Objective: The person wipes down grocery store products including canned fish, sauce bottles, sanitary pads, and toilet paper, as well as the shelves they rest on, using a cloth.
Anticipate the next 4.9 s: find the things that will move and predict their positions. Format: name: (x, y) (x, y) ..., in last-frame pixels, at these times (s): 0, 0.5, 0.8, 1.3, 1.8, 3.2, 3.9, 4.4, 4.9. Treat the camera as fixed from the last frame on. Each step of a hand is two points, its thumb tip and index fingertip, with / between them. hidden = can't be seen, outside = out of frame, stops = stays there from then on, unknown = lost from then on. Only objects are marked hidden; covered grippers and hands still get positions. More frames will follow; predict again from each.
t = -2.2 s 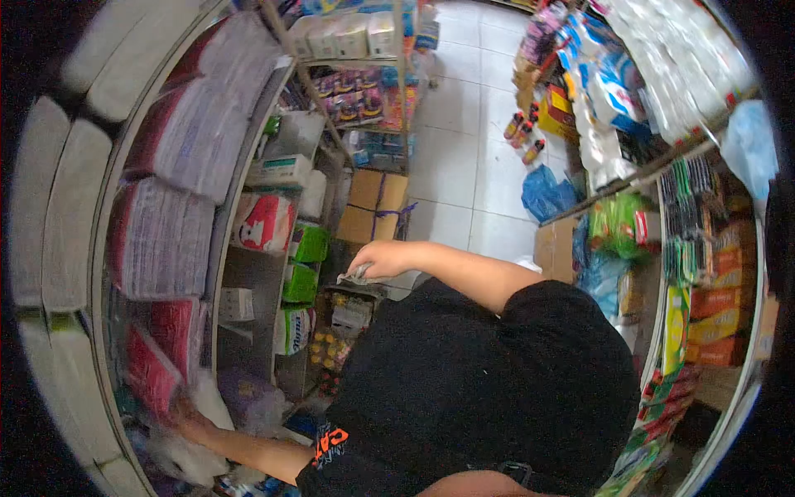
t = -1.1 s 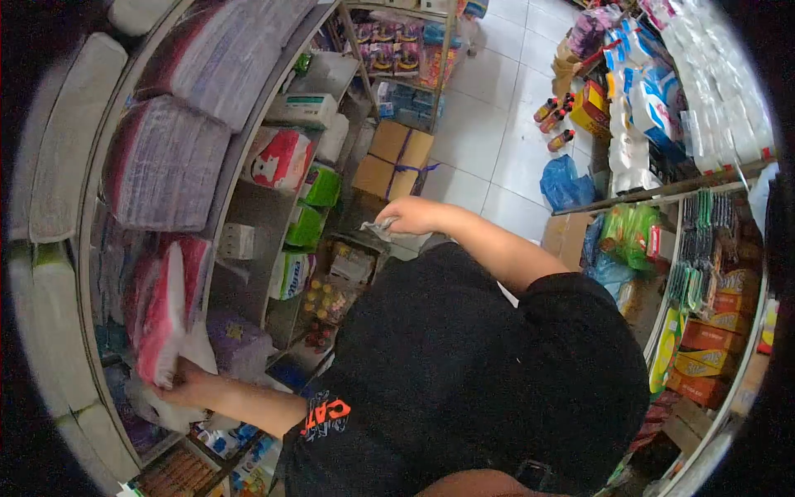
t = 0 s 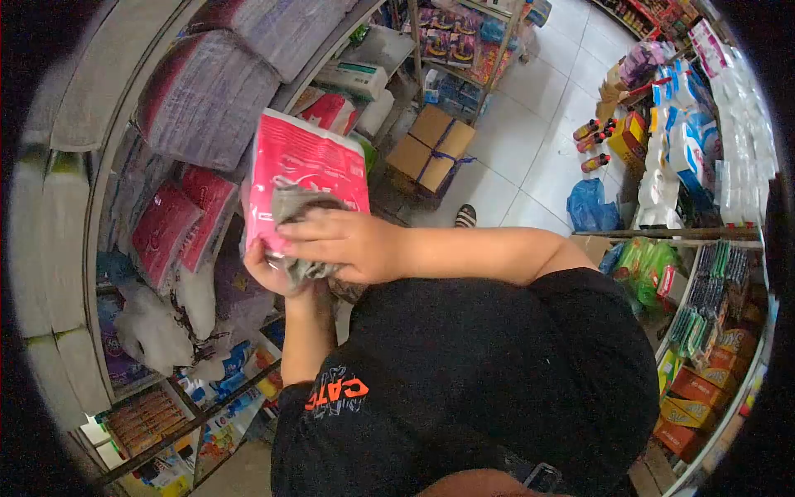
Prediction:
gray cleaning cloth: (302, 230) (319, 230) (447, 46) (534, 42) (529, 123) (505, 70) (457, 131) (461, 137) (454, 166)
pink tissue pack with purple back: (308, 180) (352, 158) (550, 114) (619, 63) (576, 81) (560, 109) (297, 224) (124, 281) (162, 204)
left hand: (255, 254)/(274, 204) (267, 231)/(287, 178) (426, 182)/(399, 112) (560, 161)/(495, 63) (544, 154)/(443, 122) (518, 142)/(501, 128) (300, 286)/(283, 268) (162, 295)/(127, 281) (183, 240)/(157, 228)
right hand: (331, 269)/(285, 250) (357, 272)/(315, 264) (449, 97)/(434, 51) (537, 69)/(527, 31) (553, 192)/(533, 133) (516, 93)/(500, 66) (468, 132)/(450, 119) (468, 146)/(460, 133) (458, 172)/(453, 158)

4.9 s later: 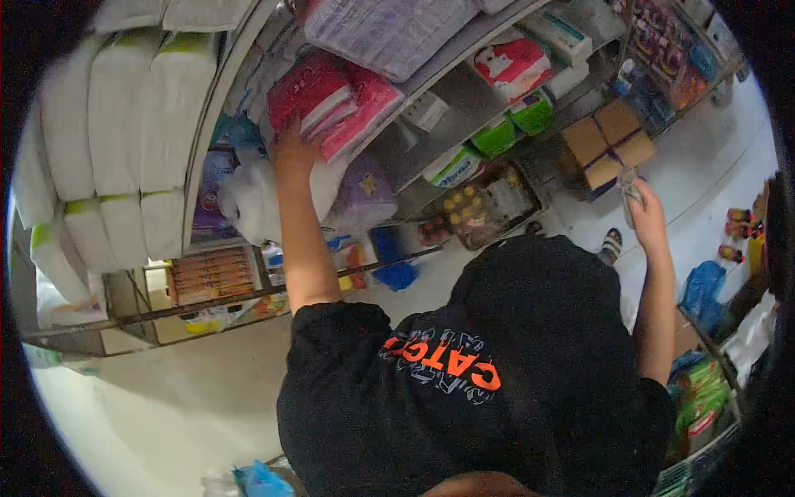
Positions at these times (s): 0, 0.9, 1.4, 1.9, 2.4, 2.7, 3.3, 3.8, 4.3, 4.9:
gray cleaning cloth: (630, 189) (619, 196) (670, 223) (742, 298) (731, 321) (728, 319) (729, 337) hidden hidden hidden
pink tissue pack with purple back: (308, 94) (329, 82) (429, 79) hidden hidden hidden hidden hidden hidden hidden
left hand: (323, 133)/(297, 113) (355, 120)/(317, 98) (618, 158)/(616, 108) (725, 249)/(737, 219) unknown
right hand: (631, 198)/(632, 180) (621, 206)/(623, 189) (676, 226)/(677, 208) (753, 290)/(748, 286) (742, 318)/(738, 313) (734, 328)/(733, 321) (732, 344)/(731, 339) unknown

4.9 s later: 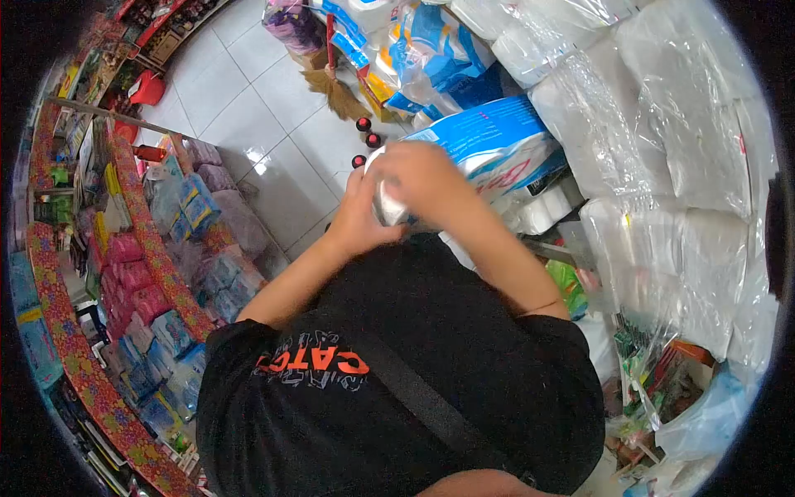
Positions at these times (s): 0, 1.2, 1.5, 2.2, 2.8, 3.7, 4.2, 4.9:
gray cleaning cloth: hidden hidden (421, 139) (431, 141) (429, 163) (426, 199) (451, 161) (487, 104)
blue and white Bonny toilet paper pack: (472, 155) (447, 169) (451, 154) (454, 150) (447, 156) (446, 154) (450, 160) (443, 163)
left hand: (399, 228)/(384, 159) (370, 231)/(361, 167) (375, 218)/(357, 154) (387, 179)/(371, 165) (383, 180)/(371, 163) (377, 180)/(362, 164) (373, 166)/(385, 175) (374, 183)/(406, 195)
right hand: (393, 183)/(385, 169) (551, 129)/(559, 117) (429, 168)/(419, 148) (432, 155)/(428, 144) (543, 107)/(546, 102) (431, 217)/(424, 209) (503, 189)/(483, 186) (490, 123)/(483, 106)

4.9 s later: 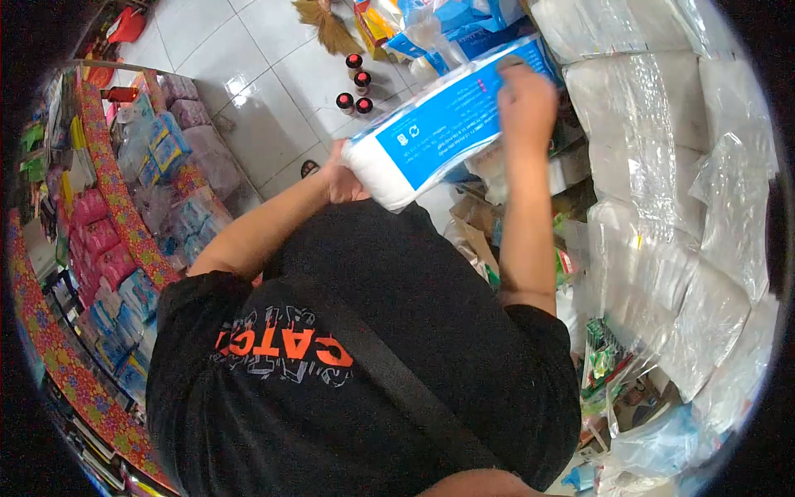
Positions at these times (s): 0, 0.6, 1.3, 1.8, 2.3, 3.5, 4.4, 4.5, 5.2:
gray cleaning cloth: (509, 67) (515, 137) hidden hidden hidden (319, 163) hidden hidden hidden
blue and white Bonny toilet paper pack: (445, 124) (452, 123) (453, 115) (473, 121) (515, 107) (506, 117) hidden hidden hidden
left hand: (359, 133)/(394, 150) (353, 136)/(390, 150) (358, 120)/(398, 133) (379, 107)/(412, 114) (461, 78)/(445, 70) (223, 227)/(232, 220) (195, 82)/(204, 84) (204, 74)/(212, 75) (132, 19)/(140, 20)
right hand: (508, 89)/(504, 68) (516, 131)/(527, 117) (432, 128)/(410, 121) (447, 196)/(463, 165) (510, 158)/(508, 148) (325, 152)/(328, 138) unknown

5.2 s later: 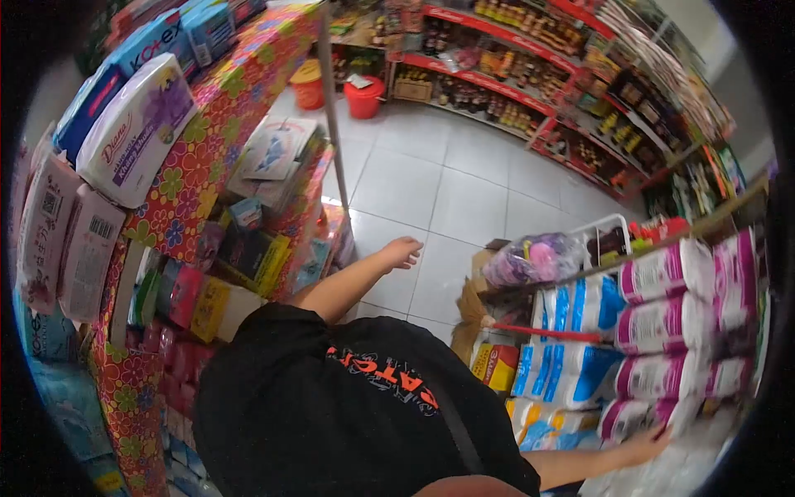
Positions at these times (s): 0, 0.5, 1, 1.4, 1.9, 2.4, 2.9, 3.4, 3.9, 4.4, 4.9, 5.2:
gray cleaning cloth: (602, 293) (557, 201) (400, 70) (325, 41) (335, 107) (332, 101) (330, 66) (337, 83) (456, 155) (455, 113) (433, 83) (422, 68)
left hand: (421, 244)/(420, 248) (371, 160)/(372, 159) (344, 122)/(323, 115) (308, 126)/(286, 117) (337, 73)/(307, 66) (350, 55)/(318, 54) (336, 70)/(307, 67) (321, 81)/(306, 76) (405, 65)/(402, 62) (468, 22)/(467, 22) (417, 1)/(415, 2) outside
right hand: (666, 425)/(674, 425) (574, 198)/(564, 191) (411, 66)/(398, 59) (325, 54)/(322, 39) (339, 114)/(321, 100) (338, 111)/(320, 104) (341, 76)/(321, 62) (345, 88)/(329, 80) (446, 147)/(452, 153) (448, 108)/(453, 114) (439, 89)/(445, 92) (420, 67)/(424, 70)

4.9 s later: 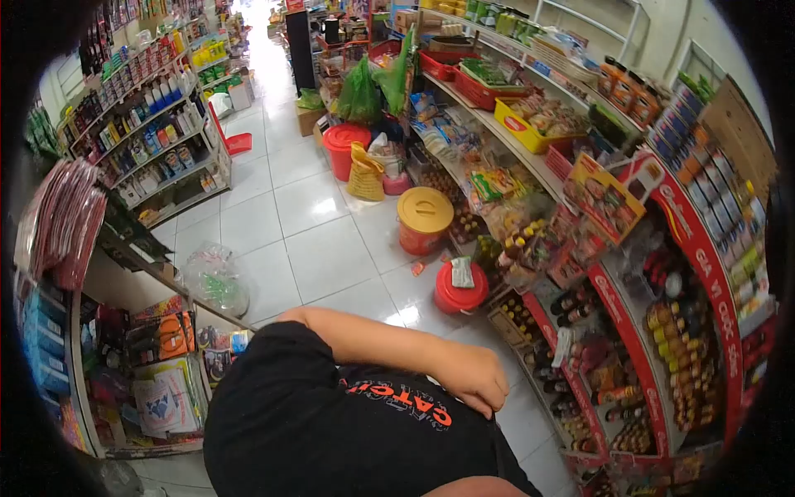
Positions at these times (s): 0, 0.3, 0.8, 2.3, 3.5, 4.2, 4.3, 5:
gray cleaning cloth: (478, 410) (495, 372) hidden hidden (499, 95) (498, 90) (484, 95) (505, 93)
orange sauce bottle with black cap: (647, 108) (647, 108) (647, 108) (629, 95) (490, 105) (489, 101) (486, 93) (499, 134)
left hand: (482, 419)/(484, 407) (480, 302)/(477, 295) (508, 185)/(505, 187) (480, 132)/(479, 136) (488, 78)/(500, 81) (489, 78)/(494, 78) (478, 70)/(496, 75) (503, 104)/(508, 105)
right hand: (477, 421)/(482, 425) (494, 370)/(496, 376) (507, 284)/(505, 282) (633, 77)/(640, 72) (498, 102)/(500, 91) (494, 94)/(498, 86) (482, 107)/(483, 97) (506, 104)/(507, 95)

